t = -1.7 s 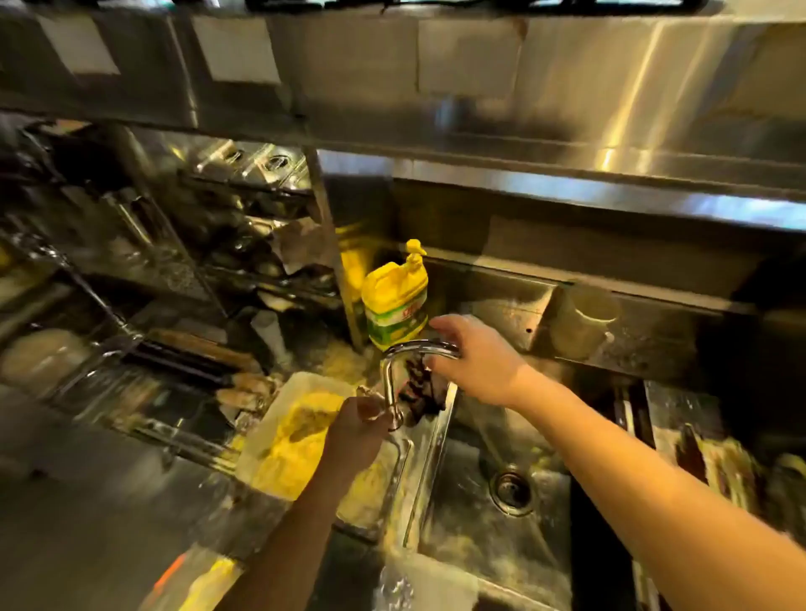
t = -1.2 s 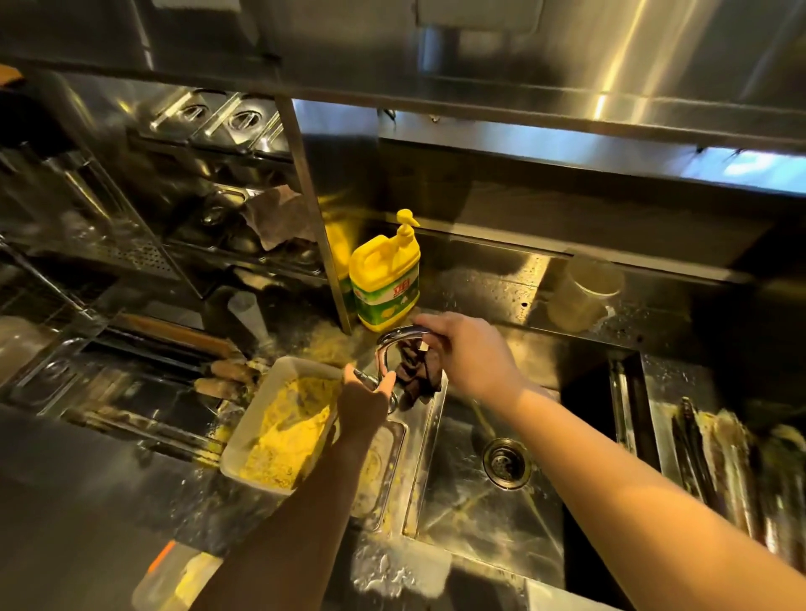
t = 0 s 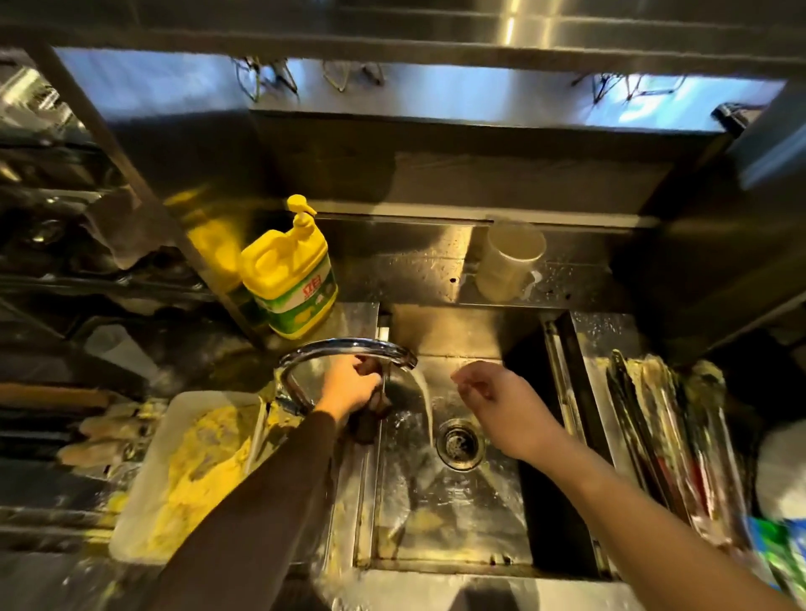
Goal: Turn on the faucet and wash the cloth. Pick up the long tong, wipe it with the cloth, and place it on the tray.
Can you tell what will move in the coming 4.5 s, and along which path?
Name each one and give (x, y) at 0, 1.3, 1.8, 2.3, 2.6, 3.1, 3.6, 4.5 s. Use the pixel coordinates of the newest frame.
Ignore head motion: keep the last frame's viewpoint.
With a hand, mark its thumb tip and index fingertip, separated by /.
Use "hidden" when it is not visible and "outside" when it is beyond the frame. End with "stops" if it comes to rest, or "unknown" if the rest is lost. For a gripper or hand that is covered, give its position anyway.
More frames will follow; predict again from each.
dark brown cloth: (370, 401) (608, 464) (633, 489) (649, 499) (655, 486) (482, 463) (451, 431) (445, 423)
long clear plastic tongs: (713, 447) (765, 450) (758, 445) outside (793, 415) (589, 478) (530, 494) (509, 486)
left hand: (375, 379)/(373, 377) (571, 432)/(569, 437) (590, 447)/(573, 443) (605, 450)/(586, 447) (596, 435)/(593, 434) (441, 418)/(453, 411) (431, 386)/(438, 377) (432, 383)/(440, 392)
right hand: (465, 389)/(450, 382) (671, 463)/(682, 458) (692, 469)/(716, 486) (770, 488)/(782, 471) (736, 443)/(756, 417) (556, 520)/(545, 488) (516, 540)/(504, 540) (490, 519)/(490, 515)

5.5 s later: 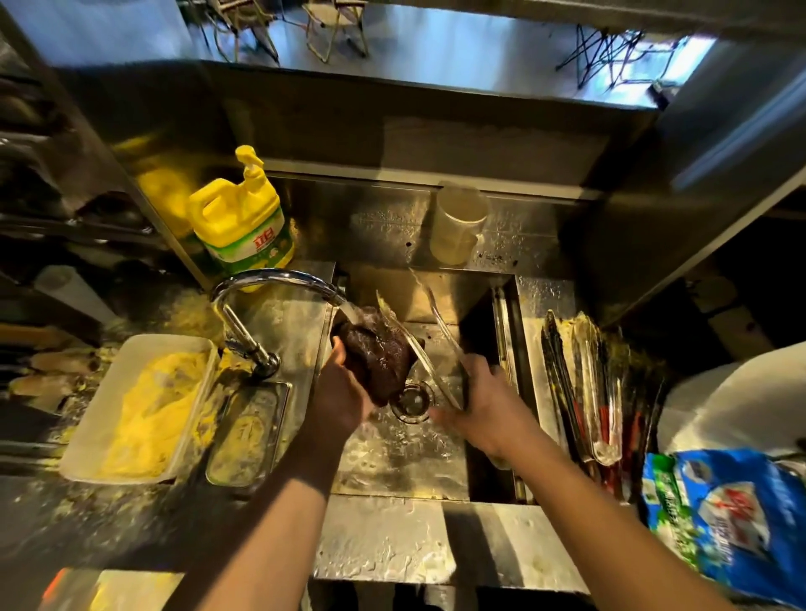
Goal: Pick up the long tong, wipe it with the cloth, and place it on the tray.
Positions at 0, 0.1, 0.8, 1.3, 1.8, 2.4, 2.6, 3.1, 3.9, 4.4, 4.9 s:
dark brown cloth: (377, 353) (375, 353) (389, 344) (380, 351) (394, 354) (389, 343) (366, 370) (439, 371) outside outside outside
long clear plastic tongs: (441, 363) (439, 363) (412, 388) (406, 389) (410, 380) (416, 379) (459, 365) (514, 323) outside hidden hidden
left hand: (342, 341)/(373, 332) (340, 343)/(369, 332) (375, 316)/(393, 328) (385, 345)/(397, 352) (384, 330)/(389, 338) (375, 327)/(380, 350) (354, 351)/(349, 361) (443, 349)/(440, 341) outside outside outside
right hand: (428, 413)/(459, 356) (433, 414)/(457, 357) (440, 458)/(406, 410) (431, 449)/(419, 434) (427, 430)/(417, 424) (451, 434)/(438, 423) (500, 425)/(478, 403) (547, 414)/(549, 329) outside unknown

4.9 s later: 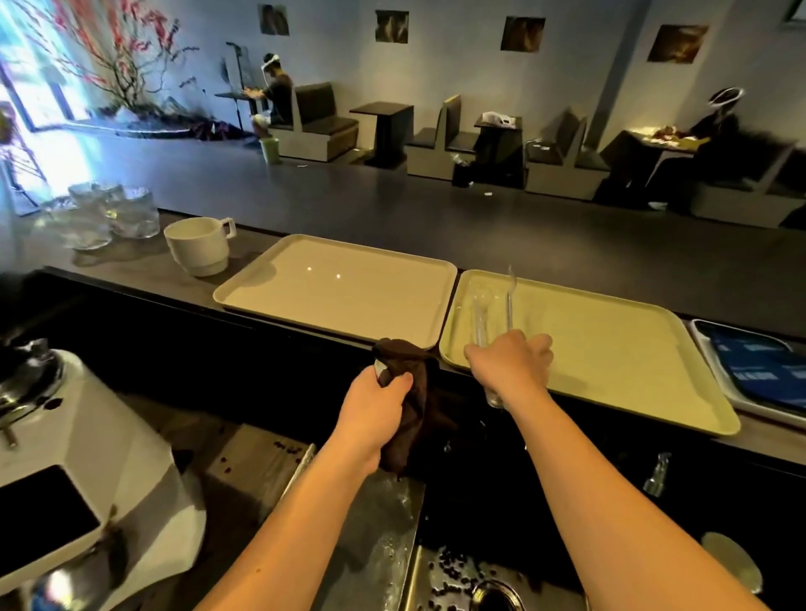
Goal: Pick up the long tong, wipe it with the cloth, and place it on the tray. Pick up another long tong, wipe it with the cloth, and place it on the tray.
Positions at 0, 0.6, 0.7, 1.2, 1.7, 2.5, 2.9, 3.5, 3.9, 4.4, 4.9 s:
dark brown cloth: (409, 403) (372, 429) (349, 450) outside outside outside outside hidden outside outside outside
left hand: (406, 371)/(410, 375) (369, 398)/(380, 399) (341, 419)/(352, 418) outside outside outside outside unknown
right hand: (472, 350)/(505, 350) (435, 348)/(452, 342) (392, 376)/(399, 376) outside outside outside outside unknown

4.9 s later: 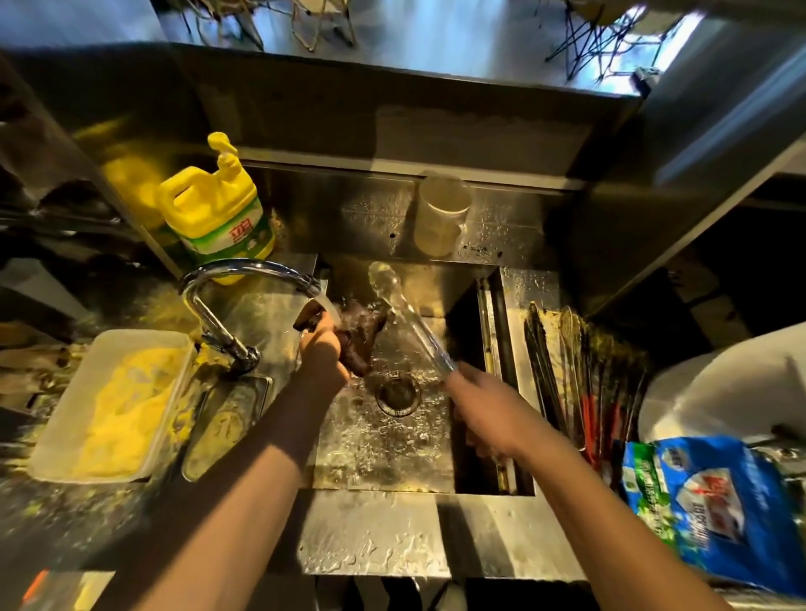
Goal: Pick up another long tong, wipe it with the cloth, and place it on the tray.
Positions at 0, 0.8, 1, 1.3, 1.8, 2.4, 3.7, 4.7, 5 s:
dark brown cloth: (354, 334) (353, 345) (357, 346) (386, 343) (357, 342) (346, 388) outside outside outside
long clear plastic tongs: (422, 334) (383, 371) (378, 366) (387, 358) (380, 356) (435, 361) outside hidden hidden
left hand: (335, 314)/(350, 313) (363, 326)/(381, 333) (369, 331)/(383, 342) (374, 320)/(370, 329) (364, 320)/(369, 322) (331, 370)/(340, 371) outside outside outside
right hand: (440, 371)/(435, 384) (405, 435)/(395, 417) (400, 430)/(394, 415) (409, 423)/(405, 409) (409, 420)/(404, 417) (449, 413)/(449, 401) outside unknown

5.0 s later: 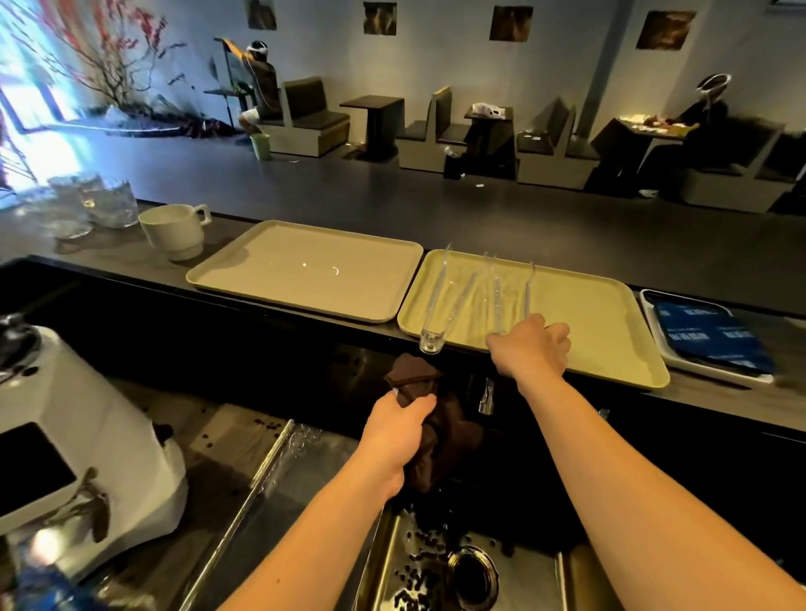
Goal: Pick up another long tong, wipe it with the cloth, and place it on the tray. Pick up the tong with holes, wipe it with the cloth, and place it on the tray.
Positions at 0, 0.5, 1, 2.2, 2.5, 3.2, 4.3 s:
dark brown cloth: (432, 422) (374, 436) (179, 583) outside outside outside outside
left hand: (431, 395)/(436, 391) (373, 408)/(380, 403) (166, 546)/(171, 538) outside outside unknown
right hand: (494, 338)/(528, 330) (423, 349)/(442, 331) (199, 523)/(207, 501) outside outside outside outside

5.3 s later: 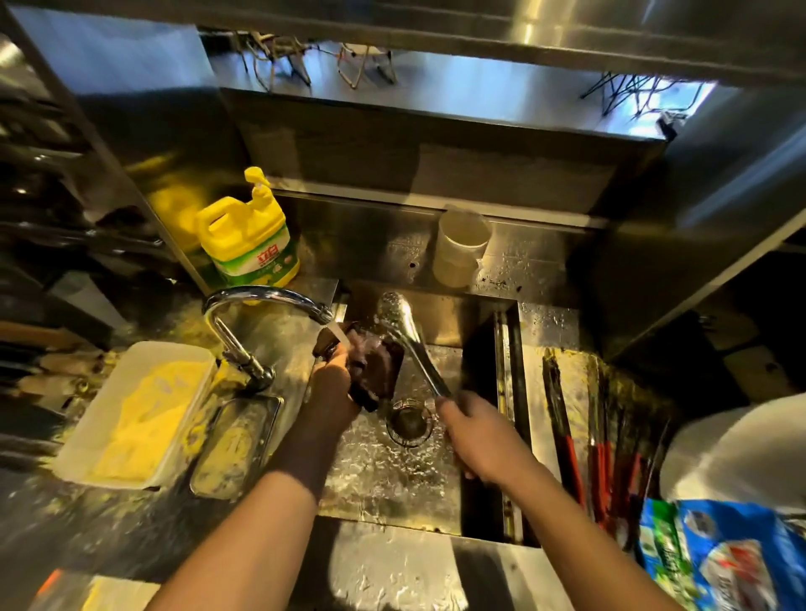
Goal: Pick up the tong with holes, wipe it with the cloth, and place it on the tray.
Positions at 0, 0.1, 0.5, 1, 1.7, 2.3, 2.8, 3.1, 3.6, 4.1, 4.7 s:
dark brown cloth: (369, 363) (373, 370) (369, 366) (397, 361) (388, 369) (332, 356) (380, 430) (440, 427) outside hidden hidden
metal tongs with perforated tips: (426, 365) (433, 372) (404, 387) (398, 386) (391, 384) (405, 405) (450, 383) (517, 406) outside hidden hidden
left hand: (352, 348)/(360, 348) (344, 349)/(370, 344) (342, 337)/(373, 341) (376, 354)/(378, 354) (367, 360)/(369, 356) (337, 345)/(330, 357) (379, 405)/(381, 407) (446, 403)/(452, 398) outside unknown
right hand: (436, 399)/(441, 418) (429, 404)/(451, 394) (419, 441)/(399, 414) (414, 430)/(407, 425) (401, 432)/(398, 439) (427, 450)/(425, 449) (471, 435)/(463, 426) (518, 468)/(524, 472) outside unknown

